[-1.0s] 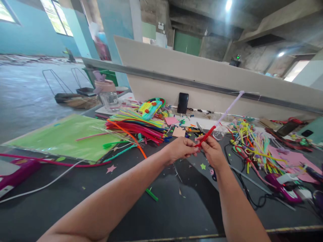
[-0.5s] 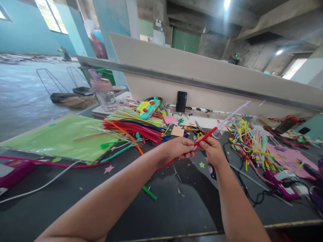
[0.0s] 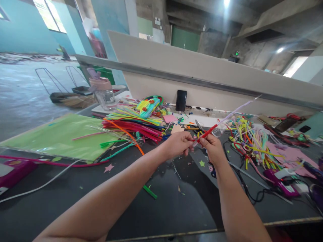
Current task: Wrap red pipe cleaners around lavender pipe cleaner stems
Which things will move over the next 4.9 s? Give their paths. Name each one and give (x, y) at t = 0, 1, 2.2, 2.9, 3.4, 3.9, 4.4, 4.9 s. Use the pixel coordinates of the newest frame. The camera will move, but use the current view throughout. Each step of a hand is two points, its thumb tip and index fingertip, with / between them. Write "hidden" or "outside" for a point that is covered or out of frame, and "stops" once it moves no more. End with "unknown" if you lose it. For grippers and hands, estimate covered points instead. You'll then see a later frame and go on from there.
lavender pipe cleaner stem with red wrapping: (222, 122) (222, 121) (222, 122) (218, 120) (219, 120) (215, 120) (225, 121) (212, 122)
long red pipe cleaner: (194, 141) (197, 140) (195, 140) (196, 138) (197, 139) (194, 141) (189, 140) (159, 87)
left hand: (194, 144)/(195, 145) (195, 142)/(198, 146) (194, 142)/(194, 144) (194, 140)/(192, 142) (196, 143)/(194, 143) (193, 143)/(193, 145) (196, 147)/(190, 153) (194, 134)/(193, 139)

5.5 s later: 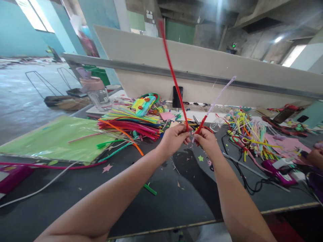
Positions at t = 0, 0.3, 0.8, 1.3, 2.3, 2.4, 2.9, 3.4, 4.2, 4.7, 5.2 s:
lavender pipe cleaner stem with red wrapping: (209, 111) (207, 111) (206, 110) (208, 107) (204, 110) (203, 109) (202, 110) (203, 110) (202, 109) (204, 110) (207, 112)
long red pipe cleaner: (173, 74) (204, 91) (201, 91) (201, 94) (210, 106) (208, 107) (234, 96) (232, 98) (231, 92) (226, 90) (235, 92)
left hand: (191, 134)/(193, 132) (192, 137)/(192, 139) (195, 141)/(192, 141) (190, 143)/(190, 144) (195, 143)/(194, 142) (195, 142)/(193, 142) (194, 141)/(192, 140) (195, 142)/(193, 141) (195, 142)/(193, 141) (196, 143)/(194, 142) (197, 145)/(195, 143)
right hand: (194, 135)/(195, 136) (195, 135)/(194, 138) (194, 136)/(195, 139) (191, 136)/(190, 136) (196, 134)/(199, 141) (198, 133)/(199, 140) (197, 133)/(196, 135) stops

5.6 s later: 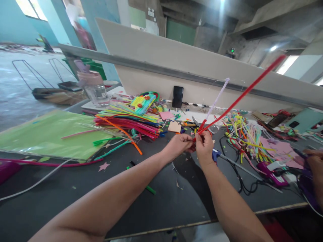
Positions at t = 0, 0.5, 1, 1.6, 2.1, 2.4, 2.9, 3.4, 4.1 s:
lavender pipe cleaner stem with red wrapping: (209, 113) (207, 113) (208, 112) (207, 113) (199, 103) (201, 104) (206, 109) (214, 112) (213, 112)
long red pipe cleaner: (240, 98) (239, 105) (237, 105) (235, 103) (189, 91) (196, 83) (225, 90) (249, 117) (245, 113)
left hand: (197, 143)/(195, 144) (197, 142)/(194, 144) (197, 142)/(195, 144) (197, 143)/(195, 146) (192, 137)/(192, 137) (191, 136)/(192, 138) (191, 139)/(191, 141) (192, 138)/(194, 139) (190, 140)/(193, 141)
right hand: (197, 135)/(197, 137) (198, 134)/(198, 136) (198, 135)/(198, 136) (198, 135)/(198, 136) (194, 136)/(194, 132) (192, 137)/(191, 134) (192, 137)/(191, 136) (193, 136)/(194, 139) (193, 137)/(193, 140)

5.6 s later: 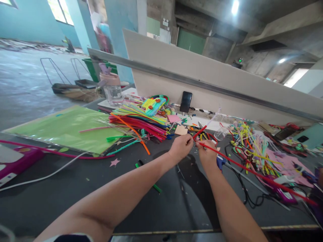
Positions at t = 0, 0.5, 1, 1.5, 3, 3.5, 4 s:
lavender pipe cleaner stem with red wrapping: (208, 124) (228, 149) (222, 114) (239, 123) (255, 131) (263, 135) (254, 132)
long red pipe cleaner: (252, 172) (211, 104) (184, 123) (205, 138) (218, 188) (214, 190) (138, 114)
left hand: (192, 141)/(192, 145) (196, 150)/(196, 155) (198, 135)/(197, 139) (208, 145)/(207, 149) (210, 148)/(206, 151) (212, 148)/(209, 152) (211, 146)/(207, 154)
right hand: (197, 143)/(197, 143) (201, 141)/(201, 143) (209, 144)/(205, 142) (210, 143)/(208, 142) (211, 148)/(210, 146) unknown

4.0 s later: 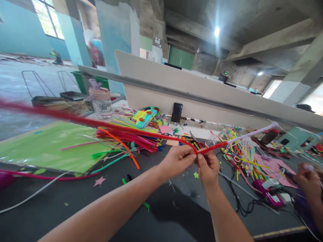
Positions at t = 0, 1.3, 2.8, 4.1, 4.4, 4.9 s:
lavender pipe cleaner stem with red wrapping: (233, 141) (246, 149) hidden (243, 152) (253, 169) (240, 173)
long red pipe cleaner: (126, 130) (218, 124) (203, 154) (166, 122) (171, 128) (187, 131)
left hand: (197, 156)/(194, 164) (191, 157)/(187, 164) (202, 159)/(198, 167) (198, 159)/(200, 161) (196, 159)/(195, 161) (186, 137)/(188, 144)
right hand: (199, 156)/(196, 153) (201, 156)/(198, 158) (209, 155)/(207, 155) (205, 167)/(203, 167) (199, 163)/(199, 167) (201, 152)/(202, 152)

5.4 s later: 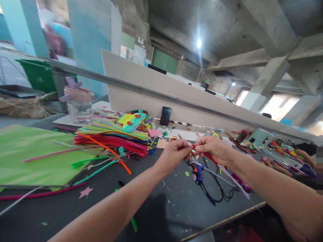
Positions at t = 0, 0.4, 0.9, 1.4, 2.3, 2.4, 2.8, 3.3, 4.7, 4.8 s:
lavender pipe cleaner stem with red wrapping: (224, 171) (217, 175) (215, 175) (215, 176) (221, 151) (221, 154) (219, 177) (236, 162) (184, 127) (184, 129)
long red pipe cleaner: (194, 147) (192, 148) (191, 147) (181, 167) (153, 189) (155, 193) (169, 203) (172, 207) (187, 178) (186, 177)
left hand: (194, 148)/(191, 151) (193, 148)/(190, 154) (192, 147)/(189, 153) (196, 150)/(191, 158) (190, 157)/(189, 159) (193, 159)/(189, 159) (196, 156)/(194, 160) (197, 157)/(194, 162) (181, 142)/(178, 147) (182, 145)/(178, 150)
right hand: (195, 151)/(196, 150) (193, 150)/(194, 151) (193, 147)/(193, 149) (198, 145)/(197, 147) (194, 165)/(192, 168) (194, 164)/(193, 167) (200, 154)/(199, 156) (199, 154)/(198, 156) (178, 152)/(176, 154) (178, 155)/(176, 155)

